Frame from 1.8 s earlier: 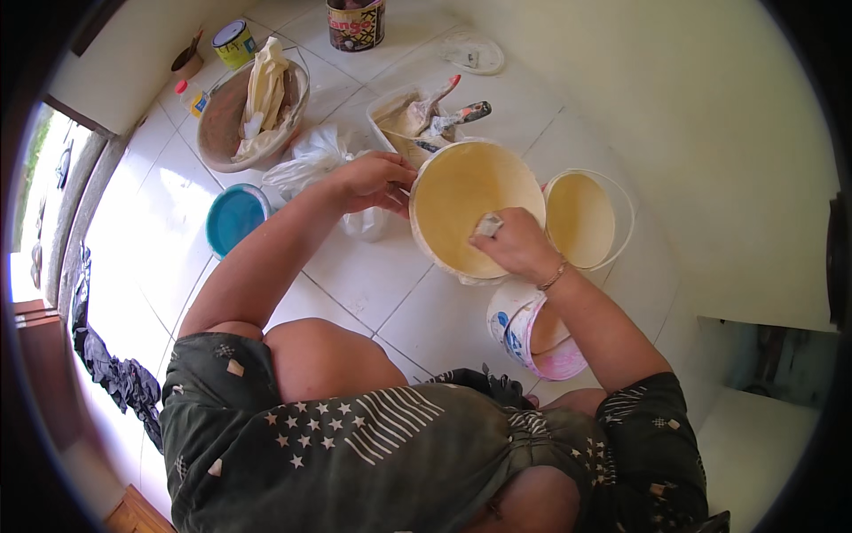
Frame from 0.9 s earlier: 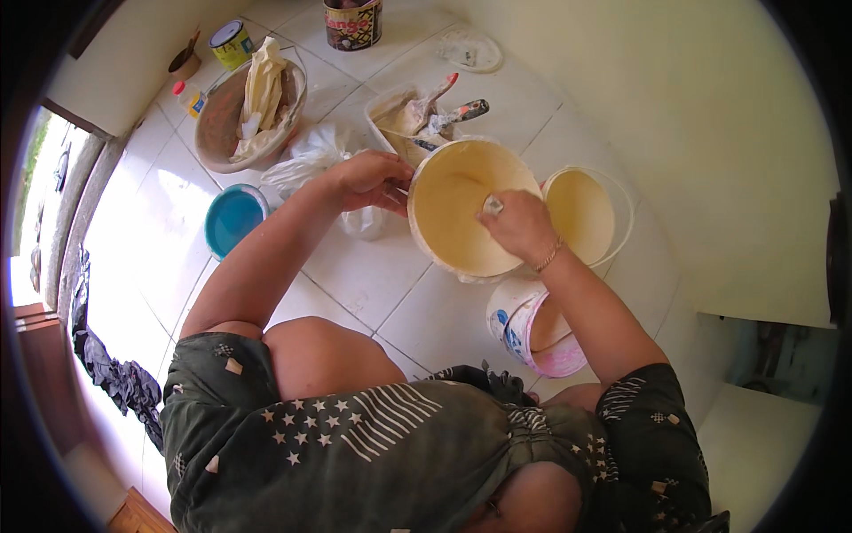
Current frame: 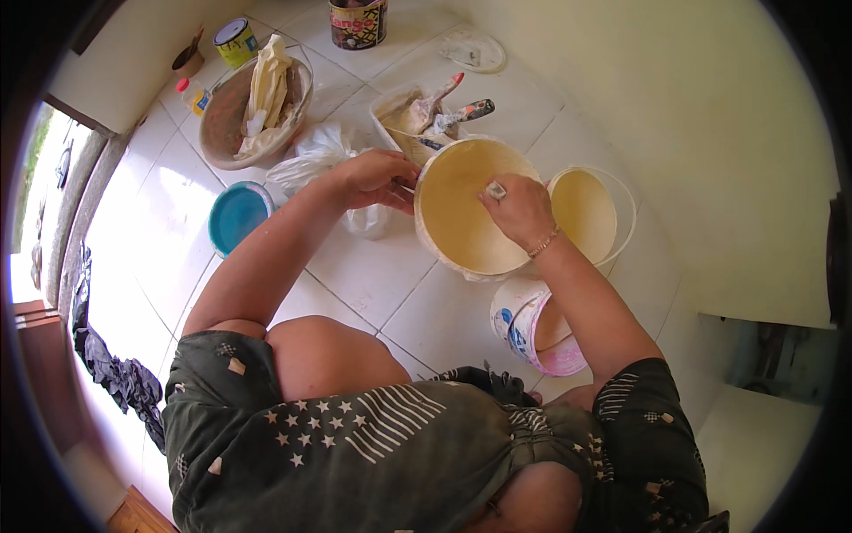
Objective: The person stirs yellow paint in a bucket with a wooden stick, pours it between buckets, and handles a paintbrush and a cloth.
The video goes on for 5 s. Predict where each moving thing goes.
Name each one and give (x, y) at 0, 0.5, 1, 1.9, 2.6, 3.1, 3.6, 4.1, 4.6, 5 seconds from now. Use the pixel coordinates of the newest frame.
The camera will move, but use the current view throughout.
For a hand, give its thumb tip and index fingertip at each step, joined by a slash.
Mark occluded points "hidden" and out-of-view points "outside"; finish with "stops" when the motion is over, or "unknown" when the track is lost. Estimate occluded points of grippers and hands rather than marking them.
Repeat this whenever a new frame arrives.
paint-coated wooden stick: (494, 192) (495, 191) (510, 192) (439, 190) (555, 201) (656, 205) (559, 217) (529, 232) (463, 219) (474, 199)
large white bucket of yellow paint: (479, 208) (480, 209) (481, 212) (451, 215) (461, 214) (461, 214) (465, 214) (470, 217) (462, 214) (459, 211)
left hand: (416, 172)/(423, 178) (414, 176)/(423, 178) (431, 182)/(421, 178) (386, 198)/(379, 194) (402, 193)/(394, 191) (402, 190)/(394, 190) (408, 193)/(400, 193) (421, 197)/(409, 196) (402, 195)/(391, 196) (398, 185)/(393, 189)
right hand: (479, 197)/(487, 187) (481, 197)/(488, 188) (493, 198)/(502, 189) (427, 200)/(438, 195) (592, 192)/(580, 190) (720, 230)/(710, 206) (572, 230)/(572, 217) (518, 239)/(523, 234) (452, 231)/(459, 216) (459, 209)/(468, 194)

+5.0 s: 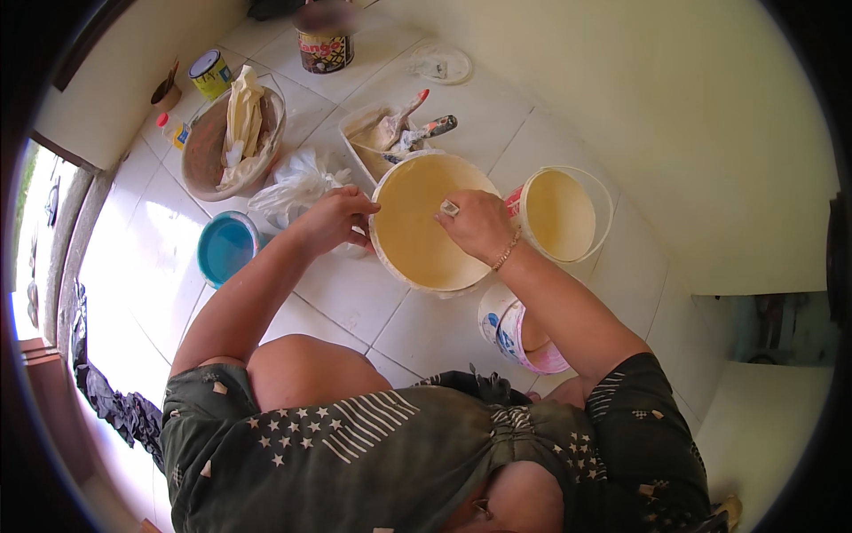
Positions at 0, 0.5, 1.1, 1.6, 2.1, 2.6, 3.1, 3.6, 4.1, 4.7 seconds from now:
paint-coated wooden stick: (449, 209) (457, 203) (505, 237) (516, 247) (450, 241) (433, 220) (438, 216) (433, 222) (450, 206) (453, 218)
large white bucket of yellow paint: (435, 223) (438, 222) (453, 226) (455, 250) (444, 250) (426, 240) (427, 241) (431, 242) (447, 218) (444, 218)
left hand: (375, 203)/(370, 208) (389, 212)/(384, 211) (406, 211)/(406, 209) (397, 225)/(403, 219) (400, 201)/(410, 201) (376, 162)/(380, 197) (361, 165)/(372, 202) (366, 176)/(368, 224) (359, 127)/(394, 159) (363, 163)/(377, 203)
right hand: (435, 220)/(443, 205) (441, 208)/(454, 200) (491, 239)/(498, 230) (504, 260)/(511, 250) (445, 249)/(448, 236) (428, 231)/(436, 222) (431, 228)/(438, 218) (427, 227)/(435, 219) (438, 212)/(445, 199) (443, 229)/(452, 220)

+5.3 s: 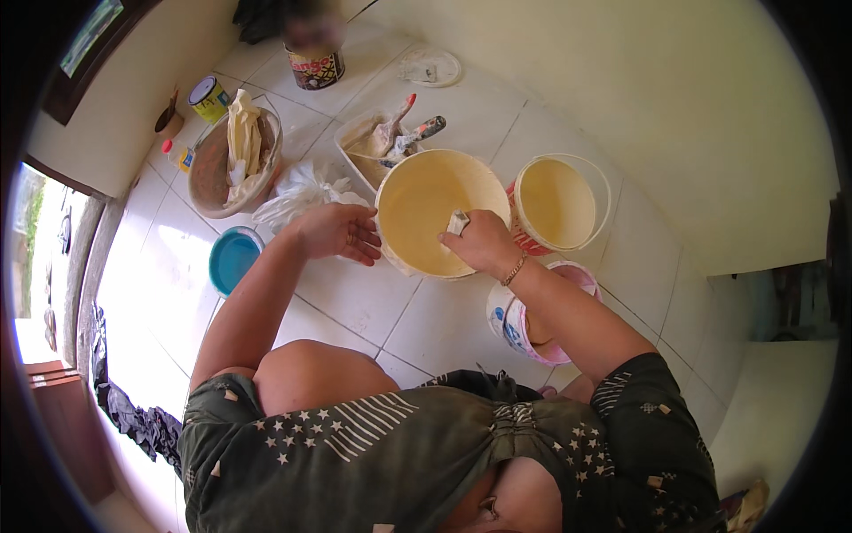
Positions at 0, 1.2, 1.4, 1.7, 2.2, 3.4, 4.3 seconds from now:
paint-coated wooden stick: (455, 225) (495, 211) (497, 214) (493, 218) (526, 187) (520, 224) (588, 191)
left hand: (371, 208)/(375, 234) (383, 253)/(392, 241) (385, 250)/(398, 240) (386, 252)/(403, 241) (362, 249)/(358, 247) (357, 141)/(351, 132) (380, 155)/(374, 149)
right hand: (446, 233)/(460, 230) (484, 222)/(496, 219) (486, 227)/(498, 223) (483, 227)/(495, 224) (525, 182)/(526, 197) (525, 231)/(524, 224) (586, 191)/(589, 189)

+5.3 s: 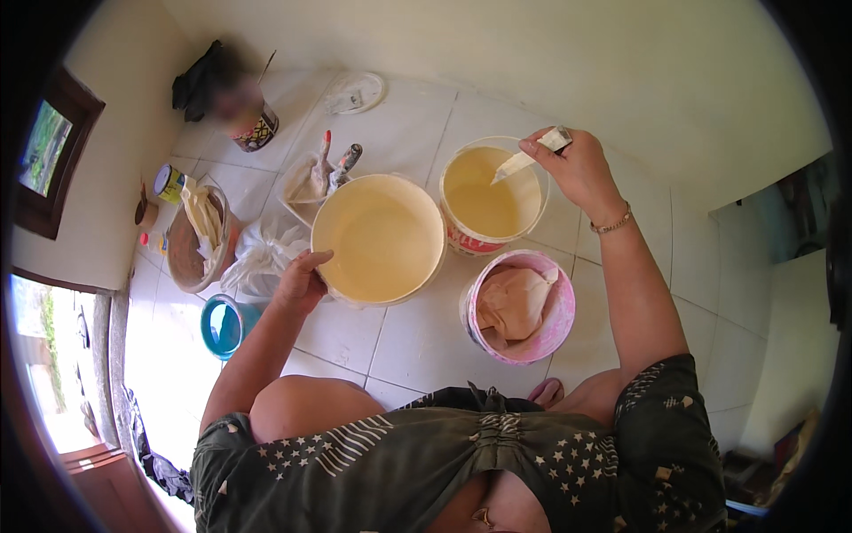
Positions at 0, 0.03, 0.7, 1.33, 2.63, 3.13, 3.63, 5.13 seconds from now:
paint-coated wooden stick: (528, 155) (530, 155) (539, 179) (568, 143) (585, 134) (584, 131) (583, 131) (558, 169)
large white bucket of yellow paint: (378, 240) (379, 240) (369, 244) (381, 245) (496, 190) (514, 182) (521, 179) (446, 202)
left hand: (327, 249)/(339, 246) (327, 249)/(340, 245) (313, 251)/(327, 244) (307, 243)/(307, 245) (369, 137)/(348, 154) (395, 125)/(367, 141) (413, 116)/(381, 126) (322, 173)/(318, 177)
right hand: (527, 145)/(537, 150) (529, 144)/(539, 149) (582, 165)/(576, 175) (616, 115)/(605, 131) (625, 110)/(613, 124) (624, 106)/(610, 120) (623, 105)/(609, 119) (554, 182)/(550, 176)

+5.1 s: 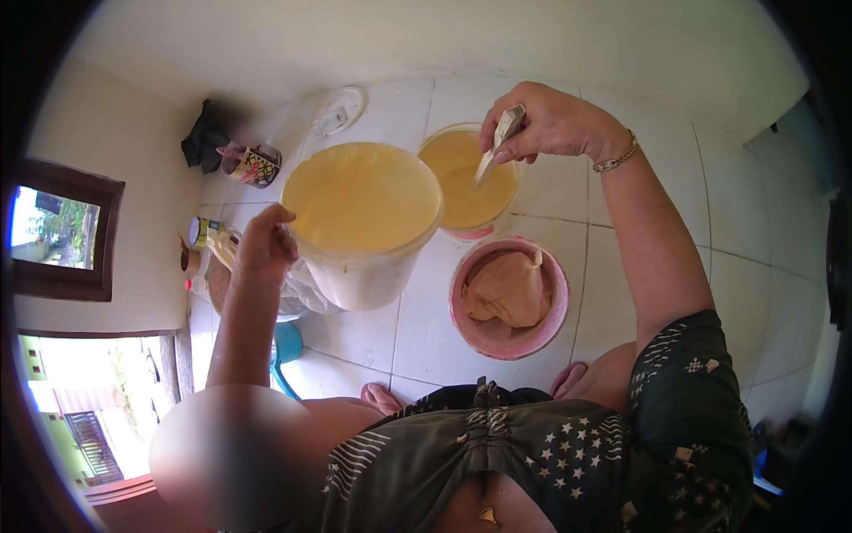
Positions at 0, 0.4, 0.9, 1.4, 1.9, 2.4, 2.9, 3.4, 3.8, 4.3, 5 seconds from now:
paint-coated wooden stick: (498, 141) (461, 166) (437, 181) (453, 169) (471, 153) (495, 161) (465, 175) (460, 167) (463, 167) (478, 155) (471, 168)
large white bucket of yellow paint: (361, 219) (340, 252) (349, 283) (360, 278) stops
left hand: (287, 209)/(286, 213) (285, 276)/(296, 257) (303, 297)/(313, 283) (298, 271)/(325, 284) (275, 260)/(309, 282) (174, 277)/(186, 270) (127, 437)/(113, 390) (136, 448)/(130, 412) (136, 456)/(136, 429) (132, 460)/(141, 444) (170, 210)/(201, 211)
right hand: (495, 158)/(493, 152) (458, 180)/(460, 167) (432, 192)/(438, 181) (445, 180)/(452, 169) (461, 159)/(475, 152) (481, 163)/(495, 158) (458, 175)/(472, 172) (455, 169)/(469, 170) (457, 171)/(472, 170) (470, 160)/(486, 156) (461, 172)/(474, 170)

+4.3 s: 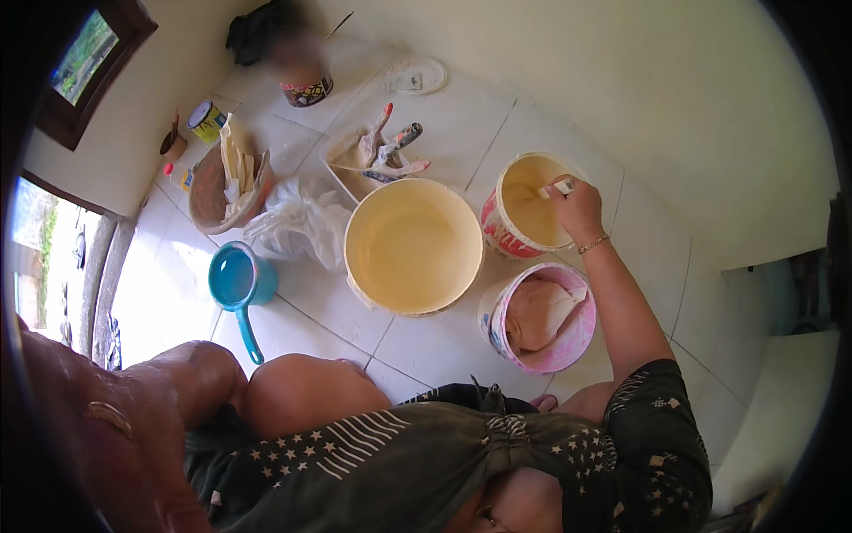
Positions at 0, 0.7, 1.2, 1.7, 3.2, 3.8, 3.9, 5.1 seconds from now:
paint-coated wooden stick: (554, 189) (544, 197) (551, 196) (562, 198) (564, 199) (560, 195) (570, 190) (678, 155)
red-and-white paint bucket: (531, 205) (531, 205) (531, 205) (536, 209) (549, 190) (549, 189) (549, 187) (532, 176)
right hand: (547, 189)/(557, 193) (537, 196)/(542, 199) (542, 196)/(550, 195) (551, 200)/(557, 196) (554, 203)/(560, 201) (551, 193)/(551, 198) (560, 187)/(562, 191) (710, 157)/(699, 154)

